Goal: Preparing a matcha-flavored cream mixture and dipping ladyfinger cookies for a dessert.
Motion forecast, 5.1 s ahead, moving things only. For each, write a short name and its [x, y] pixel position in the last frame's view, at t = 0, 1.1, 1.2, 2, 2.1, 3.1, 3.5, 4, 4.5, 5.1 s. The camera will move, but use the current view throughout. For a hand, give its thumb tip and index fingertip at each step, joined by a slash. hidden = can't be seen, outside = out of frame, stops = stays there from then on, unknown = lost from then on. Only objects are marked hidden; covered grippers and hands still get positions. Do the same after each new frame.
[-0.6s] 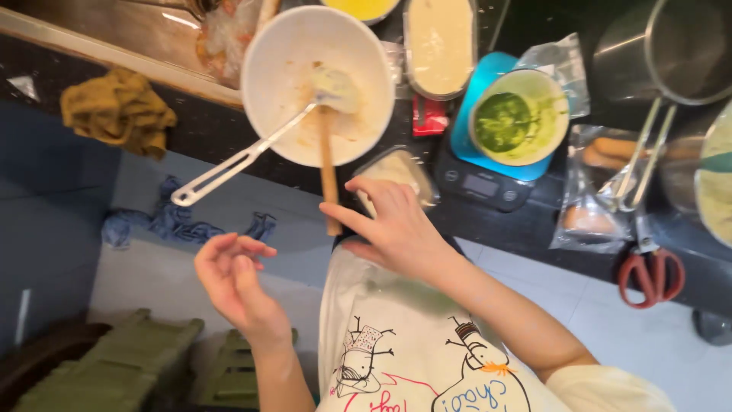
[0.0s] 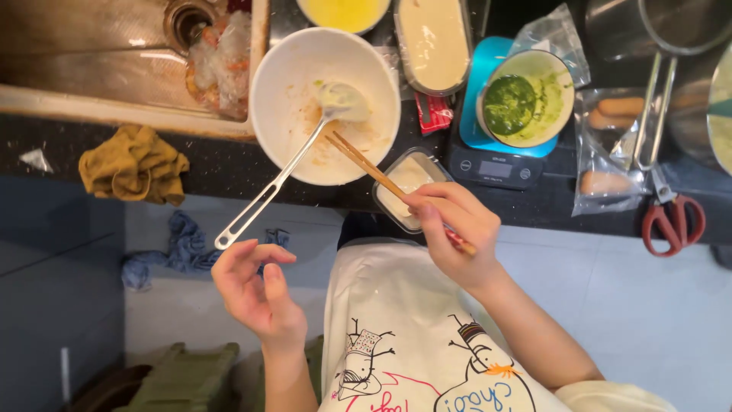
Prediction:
wooden chopsticks: [398, 191] [671, 317] [670, 317] [643, 288] [639, 285] [629, 268] [627, 252] [680, 321] [638, 263] [634, 252]
ladyfinger cookie: [609, 183] [661, 212] [664, 217] [641, 211] [640, 209] [632, 189] [627, 188] [636, 239] [576, 169] [559, 153]
clear plastic cookie wrapper: [611, 154] [669, 185] [675, 189] [654, 191] [655, 190] [650, 181] [644, 180] stops
left hand: [271, 265]/[250, 246] [610, 225]/[632, 203] [608, 225]/[631, 206] [572, 224]/[597, 203] [572, 222]/[598, 203] [605, 216]/[613, 195] [604, 215]/[610, 195] [588, 256]/[589, 219] [526, 290]/[528, 280] [460, 247]/[455, 235]
right hand: [422, 202]/[411, 198] [729, 353]/[701, 348] [730, 351]/[703, 345] [701, 320]/[658, 310] [698, 319]/[654, 307] [684, 298]/[647, 289] [685, 285]/[648, 276] outside/[719, 365] [714, 312]/[676, 304] [675, 271]/[640, 263]

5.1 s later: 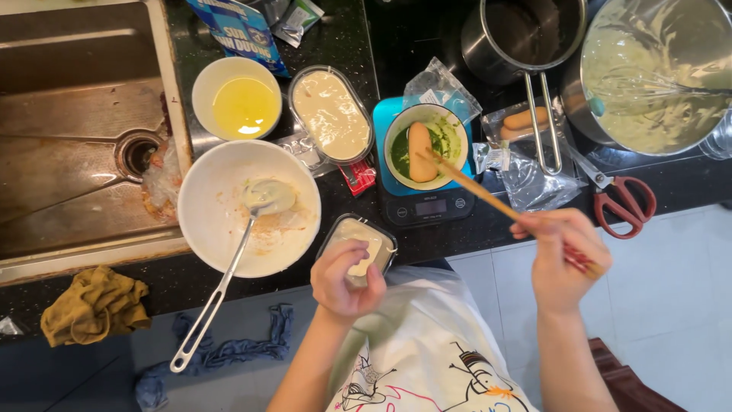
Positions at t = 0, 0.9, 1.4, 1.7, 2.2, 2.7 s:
wooden chopsticks: [510, 212] [470, 196] [456, 194] [450, 201] [445, 205] [519, 172]
ladyfinger cookie: [421, 152] [393, 136] [392, 135] [391, 134] [395, 134] [411, 127]
left hand: [373, 261]/[357, 253] [346, 235]/[329, 226] [343, 225]/[330, 216] [347, 225]/[334, 217] stops
right hand: [549, 215]/[528, 218] [482, 201]/[478, 189] [463, 210]/[466, 192] [453, 215]/[453, 195] [446, 224]/[439, 198] [545, 159]/[537, 138]

